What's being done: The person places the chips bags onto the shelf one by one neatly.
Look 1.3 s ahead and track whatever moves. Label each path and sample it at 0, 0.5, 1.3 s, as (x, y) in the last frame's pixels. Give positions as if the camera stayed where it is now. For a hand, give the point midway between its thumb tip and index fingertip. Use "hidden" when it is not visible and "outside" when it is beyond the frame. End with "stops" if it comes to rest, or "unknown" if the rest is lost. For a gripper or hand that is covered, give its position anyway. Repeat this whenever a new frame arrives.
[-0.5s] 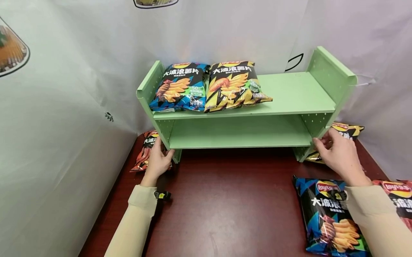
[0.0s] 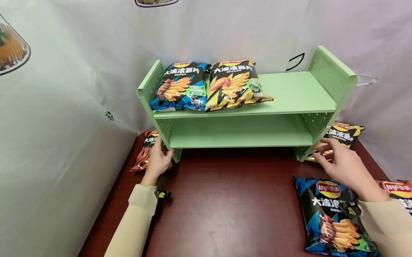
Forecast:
right hand: (316, 148) (322, 175) (345, 217)

